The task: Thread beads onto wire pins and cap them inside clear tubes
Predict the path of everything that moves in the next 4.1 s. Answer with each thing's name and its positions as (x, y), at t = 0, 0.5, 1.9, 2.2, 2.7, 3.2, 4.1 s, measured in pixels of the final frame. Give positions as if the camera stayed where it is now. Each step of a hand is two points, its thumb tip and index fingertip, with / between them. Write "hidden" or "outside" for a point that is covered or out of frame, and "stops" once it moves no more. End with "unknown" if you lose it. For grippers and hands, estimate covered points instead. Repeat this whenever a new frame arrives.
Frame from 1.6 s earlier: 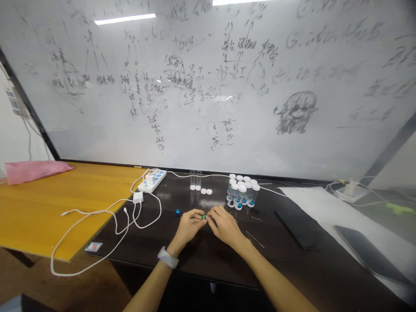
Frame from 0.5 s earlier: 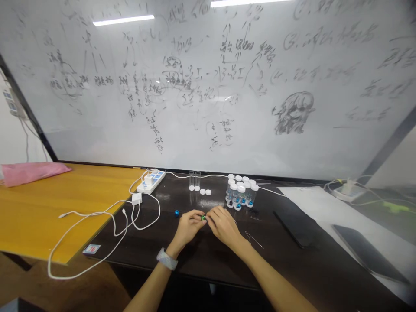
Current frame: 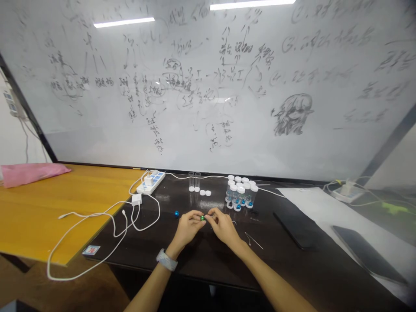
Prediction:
short silver metal pin tool: (209, 216) (207, 217) (221, 224) (221, 224) (221, 224) hidden hidden
right hand: (207, 215)/(208, 218) (212, 213)/(210, 228) (244, 207)/(248, 211) (255, 211)/(256, 210) (223, 210)/(226, 210) (211, 219)/(209, 220) (210, 221)/(206, 218)

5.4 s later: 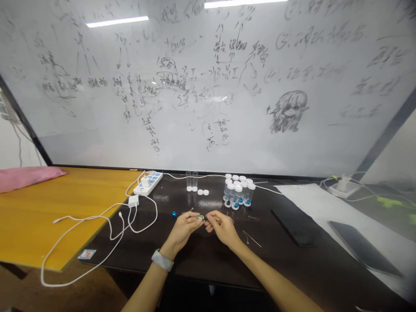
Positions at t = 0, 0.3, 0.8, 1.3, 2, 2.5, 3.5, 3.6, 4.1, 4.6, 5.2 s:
right hand: (208, 216)/(206, 218) (207, 217)/(205, 224) (210, 217)/(208, 226) (209, 221)/(208, 221) (209, 222)/(209, 223) (209, 224)/(208, 223) (208, 226)/(208, 222) (210, 223)/(210, 228) (208, 225)/(208, 221) (210, 223)/(210, 226) (209, 223)/(209, 226)

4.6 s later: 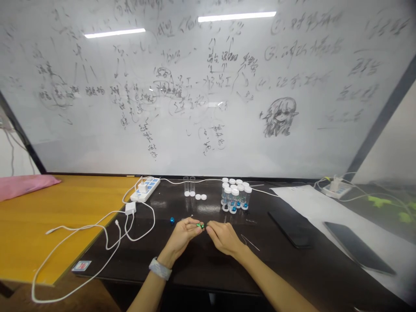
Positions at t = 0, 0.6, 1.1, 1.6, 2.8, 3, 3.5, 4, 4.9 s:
left hand: (202, 230)/(198, 224) (202, 229)/(199, 224) (203, 230)/(199, 225) (203, 230)/(200, 225) (203, 230)/(199, 225) (203, 231)/(199, 224) (203, 232)/(199, 225) (203, 231)/(199, 225) (207, 234)/(209, 230)
right hand: (208, 228)/(208, 232) (207, 229)/(207, 231) (207, 229)/(207, 230) (206, 231)/(206, 226) (206, 232)/(206, 226) (208, 229)/(207, 231) (207, 229)/(207, 231) (206, 231)/(206, 230) (207, 223)/(205, 223)

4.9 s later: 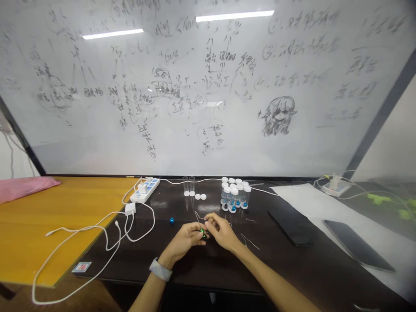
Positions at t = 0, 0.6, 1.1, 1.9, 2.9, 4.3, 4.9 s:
green bead on wire pin: (203, 233) (231, 211) (239, 210) (228, 219) (215, 208) (206, 222) (202, 227)
clear tube with white base: (192, 186) (192, 186) (192, 186) (191, 187) (204, 216) (198, 229) (198, 229)
left hand: (207, 234)/(208, 230) (203, 227)/(201, 226) (202, 225)/(199, 226) (194, 183)/(193, 180) (211, 219)/(212, 209) (206, 216)/(211, 222) (206, 217)/(211, 225)
right hand: (207, 223)/(205, 223) (231, 205)/(231, 210) (240, 202)/(241, 208) (229, 209)/(229, 215) (224, 201)/(222, 205) (217, 215)/(217, 217) (213, 219)/(211, 219)

